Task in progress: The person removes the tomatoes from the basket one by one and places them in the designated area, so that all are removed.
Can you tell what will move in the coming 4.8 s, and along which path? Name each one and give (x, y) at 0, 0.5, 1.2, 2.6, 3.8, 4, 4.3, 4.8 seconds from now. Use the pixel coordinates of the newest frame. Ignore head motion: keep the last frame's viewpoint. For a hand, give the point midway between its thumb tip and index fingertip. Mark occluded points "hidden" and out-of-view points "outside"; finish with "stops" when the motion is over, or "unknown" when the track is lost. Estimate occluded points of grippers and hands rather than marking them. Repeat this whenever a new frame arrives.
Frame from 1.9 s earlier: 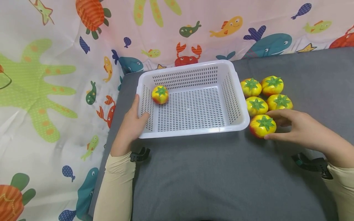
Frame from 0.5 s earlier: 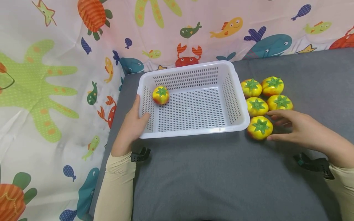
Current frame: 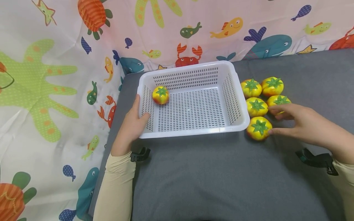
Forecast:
left hand: (146, 103) (147, 102) (146, 103) (144, 99) stops
right hand: (267, 122) (262, 107) (243, 97) (200, 94) (168, 91) (165, 91) (160, 91) (158, 92)

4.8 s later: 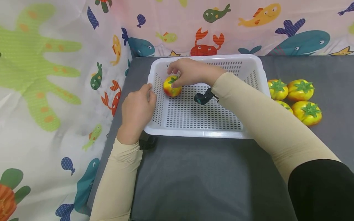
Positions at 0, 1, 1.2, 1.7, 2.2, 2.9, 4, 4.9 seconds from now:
yellow-red tomato with green top: (173, 87) (172, 87) (172, 88) (172, 92) (174, 91) (182, 88) (207, 88) (247, 88)
right hand: (172, 83) (171, 89) (171, 90) (171, 94) (173, 93) (180, 91) (206, 89) (245, 88)

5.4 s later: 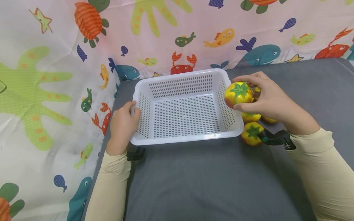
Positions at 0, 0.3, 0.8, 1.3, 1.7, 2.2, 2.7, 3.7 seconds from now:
yellow-red tomato with green top: (238, 96) (250, 98) (262, 105) (270, 110) (275, 116) (282, 123) (283, 129) (279, 133)
right hand: (235, 95) (246, 96) (257, 103) (266, 108) (271, 114) (280, 121) (281, 127) (277, 129)

